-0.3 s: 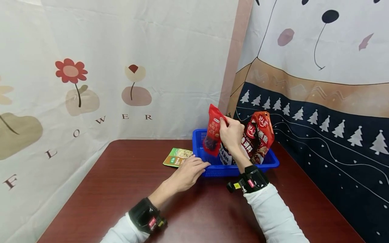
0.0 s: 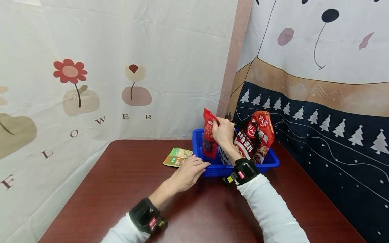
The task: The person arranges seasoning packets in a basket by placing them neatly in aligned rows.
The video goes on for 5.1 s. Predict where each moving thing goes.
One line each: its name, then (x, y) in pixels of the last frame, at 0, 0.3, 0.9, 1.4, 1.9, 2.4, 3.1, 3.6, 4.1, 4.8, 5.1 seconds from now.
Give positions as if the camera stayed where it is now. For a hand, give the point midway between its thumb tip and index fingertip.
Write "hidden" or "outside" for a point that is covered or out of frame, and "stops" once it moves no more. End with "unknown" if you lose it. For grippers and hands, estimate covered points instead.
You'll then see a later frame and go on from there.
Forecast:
left hand: (209, 169) (209, 169) (209, 169) (209, 169) (209, 168) (208, 169) (175, 147) (164, 150) (168, 154) (167, 157) (169, 159)
right hand: (214, 118) (214, 122) (214, 124) (214, 125) (213, 117) (208, 115) (181, 127) (169, 150) (178, 161) (181, 167) (176, 167)

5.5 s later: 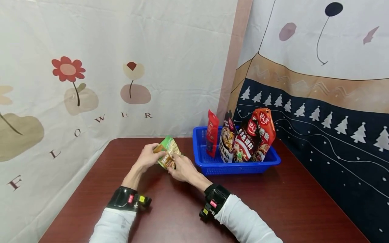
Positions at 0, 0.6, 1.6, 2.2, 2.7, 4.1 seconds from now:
green and brown seasoning packet: (168, 153) (163, 146) (176, 163) (181, 158) (209, 134) (208, 143)
left hand: (165, 152) (161, 143) (179, 153) (181, 144) (191, 141) (209, 168)
right hand: (171, 165) (176, 143) (189, 154) (195, 149) (220, 128) (215, 136)

